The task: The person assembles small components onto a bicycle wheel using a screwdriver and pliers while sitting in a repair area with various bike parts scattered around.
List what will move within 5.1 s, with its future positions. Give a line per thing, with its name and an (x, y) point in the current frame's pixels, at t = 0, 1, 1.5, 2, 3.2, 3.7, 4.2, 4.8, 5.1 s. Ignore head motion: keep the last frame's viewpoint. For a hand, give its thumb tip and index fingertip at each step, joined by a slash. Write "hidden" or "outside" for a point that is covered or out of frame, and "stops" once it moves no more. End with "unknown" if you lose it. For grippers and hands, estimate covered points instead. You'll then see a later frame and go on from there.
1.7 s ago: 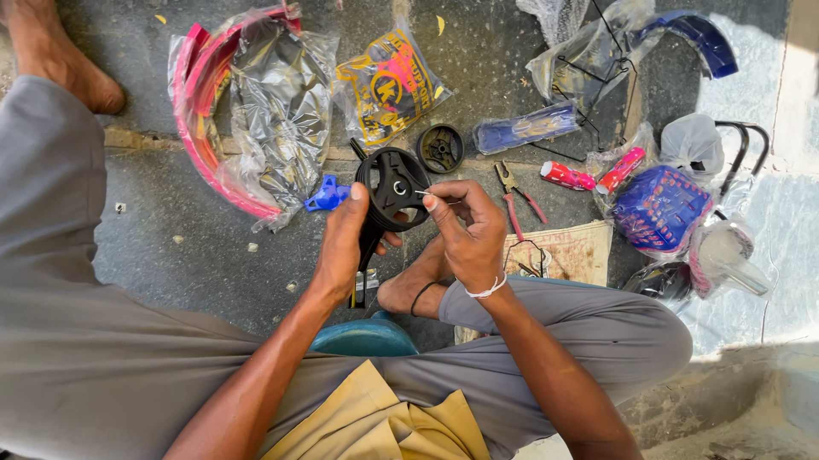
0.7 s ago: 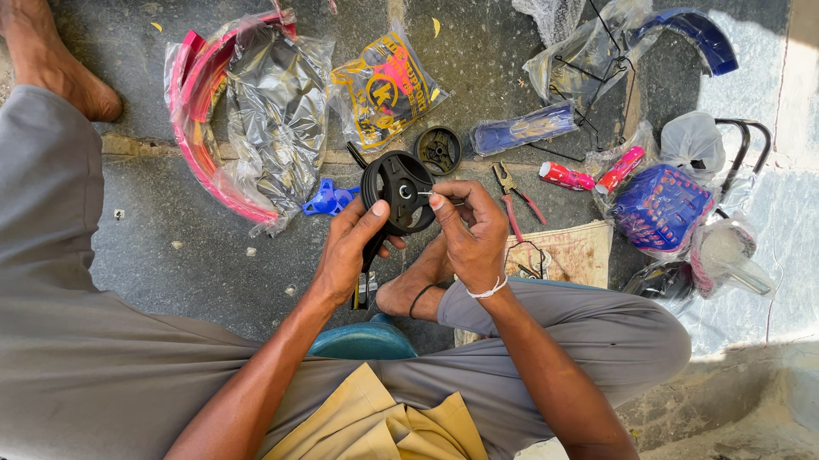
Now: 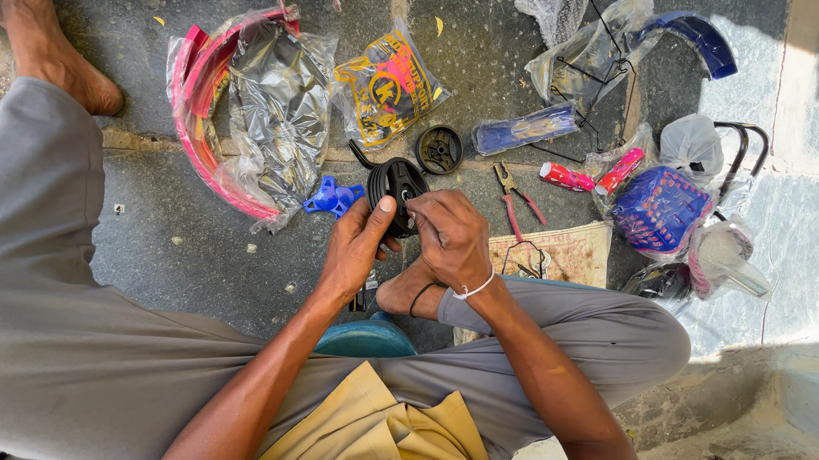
black training wheel with attached bracket: (398, 197) (386, 196) (391, 213) (369, 215) (370, 206) (355, 193) (362, 197) (359, 220) (368, 182)
pink-handled pliers: (513, 194) (513, 190) (545, 206) (479, 215) (422, 243) (435, 257) (436, 241) (426, 257) (484, 225)
metal cotter pin: (406, 197) (387, 194) (392, 212) (374, 214) hidden (367, 198) (369, 193) (371, 186) (372, 183)
left hand: (387, 202)/(396, 216) (378, 209)/(390, 200) (380, 217)/(392, 210) (363, 221)/(360, 208) (371, 223)/(352, 205) (360, 215)/(343, 198) (367, 214)/(348, 193) (367, 232)/(342, 226) (372, 199)/(367, 176)
right hand: (418, 215)/(412, 204) (513, 198)/(521, 204) (557, 225)/(548, 218) (475, 265)/(471, 238) (418, 277)/(430, 289) (431, 269)/(424, 293) (415, 272)/(419, 273) (431, 274)/(425, 255) (431, 265)/(438, 260)

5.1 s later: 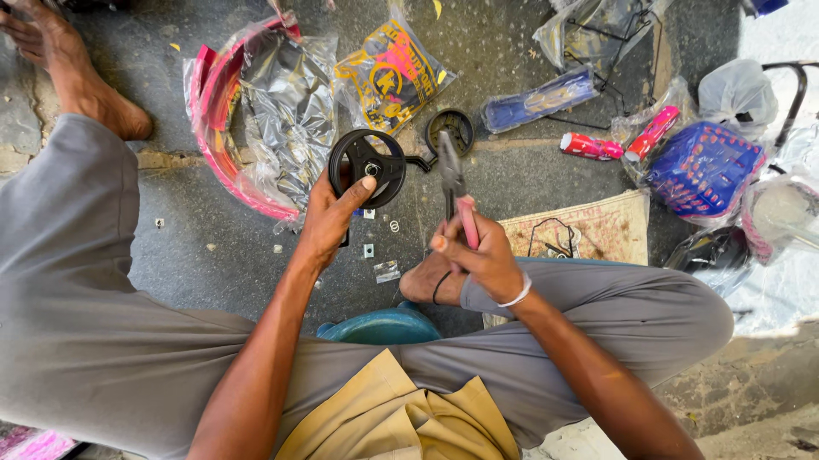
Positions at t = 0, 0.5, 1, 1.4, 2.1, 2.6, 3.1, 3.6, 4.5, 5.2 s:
black training wheel with attached bracket: (367, 169) (315, 152) (234, 134) (223, 139) (244, 150) (375, 186) (378, 192) (384, 198) (362, 236) (366, 285)
pink-handled pliers: (457, 194) (467, 206) (495, 184) stops
blue three-pronged hub cap: (342, 183) (342, 183) (342, 183) (321, 181) (358, 181) (329, 186) (358, 198) (358, 202) (313, 260) (272, 340)
left hand: (371, 184)/(367, 163) (320, 156)/(320, 149) (235, 144)/(238, 133) (170, 163)/(212, 134) (189, 175)/(231, 143) (326, 172)/(368, 174) (367, 200)/(365, 199) (378, 209)/(377, 204) (371, 271)/(334, 237) (385, 344)/(324, 280)
right hand: (434, 245)/(443, 240) (453, 213)/(454, 220) (401, 187)/(407, 168) (352, 198)/(352, 181) (366, 187)/(377, 181) (411, 198)/(377, 158) (382, 212)/(401, 185) (394, 211)/(411, 192) (425, 243)/(423, 188) (427, 277)/(408, 216)

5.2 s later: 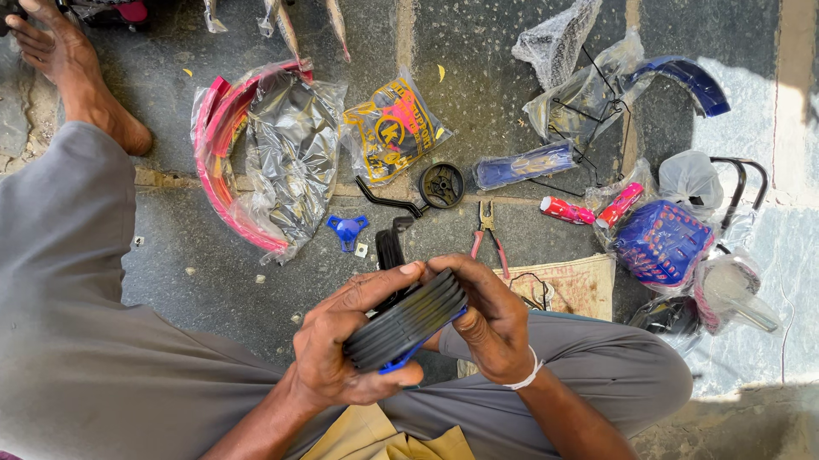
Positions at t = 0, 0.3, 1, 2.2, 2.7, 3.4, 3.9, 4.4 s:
black training wheel with attached bracket: (404, 321) (398, 306) (390, 288) (448, 179) (436, 138) (452, 168) (456, 158) (94, 16)
blue three-pronged hub cap: (407, 355) (395, 326) (381, 308) (436, 211) (431, 166) (443, 194) (447, 198) (104, 22)
left hand: (427, 378)/(374, 313) (439, 354)/(405, 280) (436, 313)/(395, 268) (569, 319)/(495, 199) (426, 136)/(410, 141) (553, 280)/(492, 162) (517, 206)/(469, 161) outside
right hand: (459, 318)/(438, 261) (405, 334)/(406, 277) (406, 301)/(401, 258) (510, 283)/(540, 168) (527, 207)/(559, 93) (519, 246)/(540, 147) (515, 203)/(522, 139) (663, 136)/(633, 123)

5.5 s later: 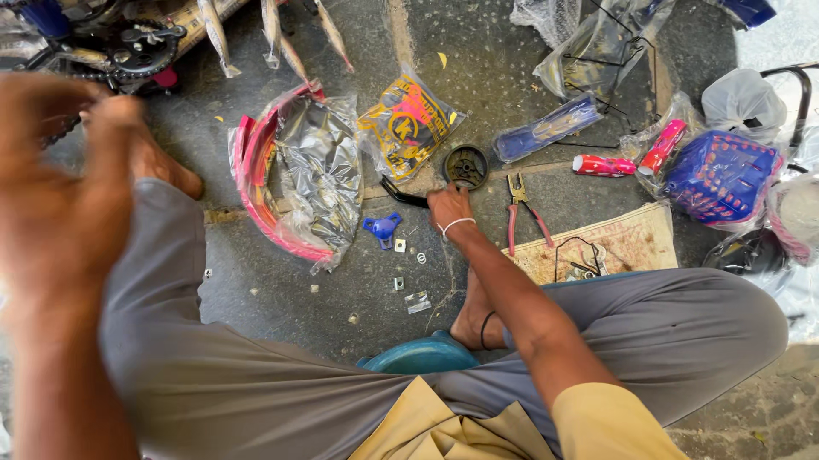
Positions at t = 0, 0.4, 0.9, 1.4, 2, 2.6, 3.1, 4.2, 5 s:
black training wheel with attached bracket: (113, 357) (120, 440) stops
blue three-pronged hub cap: (117, 356) (124, 439) stops
black bent metal axle bracket: (412, 198) (391, 158) (266, 156) (329, 163) (389, 175) (388, 175) (359, 141) (404, 165) (408, 185)
black plastic training wheel: (465, 167) (465, 167) (465, 167) (465, 167) (465, 167) (465, 167) (465, 167) (492, 114) (472, 133)
small metal washer: hidden (381, 262) (398, 260) (407, 259) (430, 151) (422, 153) hidden hidden hidden
left hand: (106, 83)/(61, 84) (357, 156)/(364, 139) (301, 86)/(302, 77) (356, 152)/(340, 152) (403, 184)/(396, 177) (403, 183)/(398, 183) (387, 148)/(383, 151) (430, 165)/(419, 163) (444, 178)/(434, 166)
right hand: (433, 209)/(431, 200) (452, 124)/(417, 145) (408, 269)/(405, 258) (408, 256)/(408, 252) (441, 147)/(434, 140) (425, 162)/(423, 143) (453, 117)/(464, 111) (514, 103)/(479, 84) (510, 116)/(494, 88)

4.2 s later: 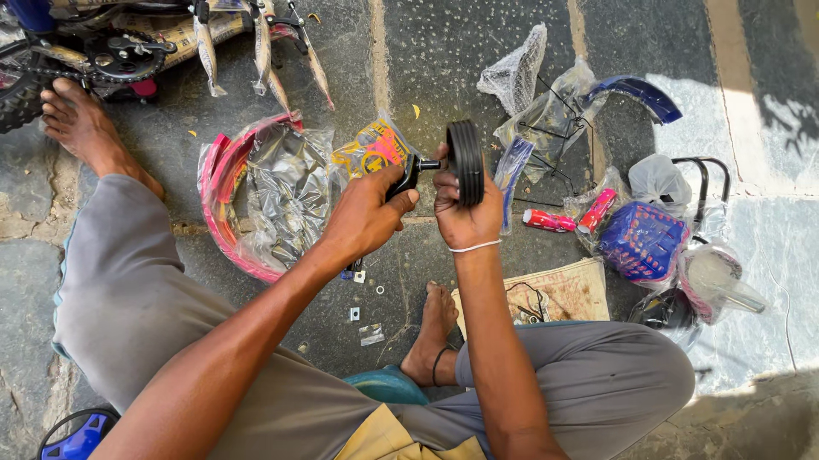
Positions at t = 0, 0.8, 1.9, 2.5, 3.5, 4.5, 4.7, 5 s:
black bent metal axle bracket: (401, 181) (416, 193) (345, 246) (359, 253) (358, 271) (338, 259) (346, 261) (346, 265)
black plastic training wheel: (465, 164) (443, 175) (372, 133) (408, 153) (421, 182) (371, 140) (384, 143) (393, 152)
small metal washer: (380, 290) (380, 290) hidden (467, 134) (434, 176) (379, 140) (394, 143) (400, 152)
left hand: (414, 195)/(404, 194) (425, 205)/(417, 196) (383, 181)/(390, 172) (419, 212)/(415, 195) (435, 229)/(430, 217) (399, 197)/(393, 182) (412, 198)/(406, 186) (413, 203)/(408, 187)
right hand: (482, 157)/(455, 139) (479, 164)/(467, 143) (382, 304)/(382, 296) (469, 140)/(480, 134) (446, 188)/(442, 175) (389, 283)/(384, 272) (387, 287)/(391, 277) (426, 203)/(428, 191)

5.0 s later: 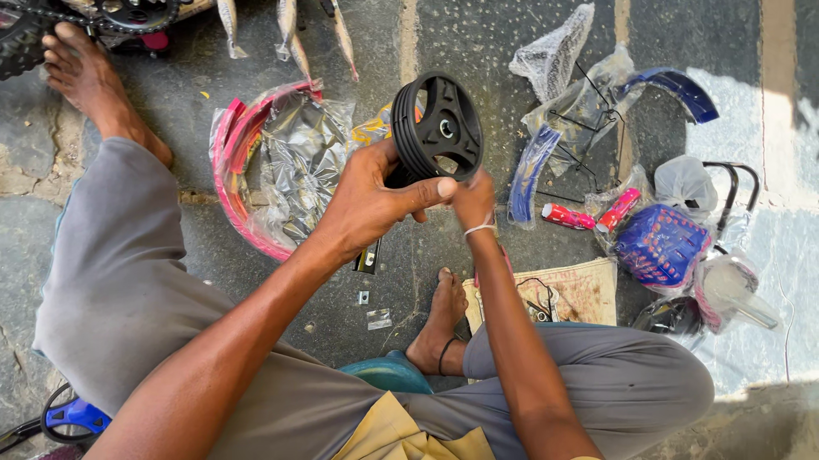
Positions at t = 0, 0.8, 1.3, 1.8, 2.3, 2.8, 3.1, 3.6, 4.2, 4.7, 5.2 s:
pink-handled pliers: (504, 254) (504, 254) (504, 254) (504, 254) (504, 254) (504, 254) (504, 254) (503, 240) (486, 210) (533, 242) (513, 247)
black bent metal axle bracket: (370, 249) (377, 257) (371, 267) (370, 268) (369, 272) (370, 275) (364, 273) (384, 221) (373, 213) hidden hidden
black plastic training wheel: (438, 129) (447, 154) (436, 161) (441, 171) (442, 169) (443, 171) (442, 174) (425, 153) (407, 166) (403, 172) (406, 178)
small metal washer: (447, 129) (457, 155) hidden hidden hidden hidden hidden (430, 150) (408, 166) (408, 177) (413, 187)
metal cotter pin: hidden (466, 156) (452, 174) hidden hidden hidden hidden (430, 151) (412, 165) (413, 176) (418, 185)
left hand: (451, 187)/(444, 167) (425, 152)/(438, 196) (431, 155)/(428, 202) (437, 164)/(429, 209) (443, 166)/(423, 211) (449, 170)/(422, 214) (446, 173)/(416, 217) (404, 149)/(425, 173) (393, 170)/(405, 173) (394, 185)/(389, 166) (406, 192)/(390, 180)
right hand: (451, 178)/(454, 165) (480, 161)/(497, 139) (461, 176)/(466, 149) (473, 181)/(477, 158) (469, 189)/(476, 169) (468, 189)/(473, 171) (457, 188)/(465, 161) (465, 251)/(489, 247) (482, 219)/(474, 222) (511, 285)/(499, 264) (474, 295)/(451, 284)

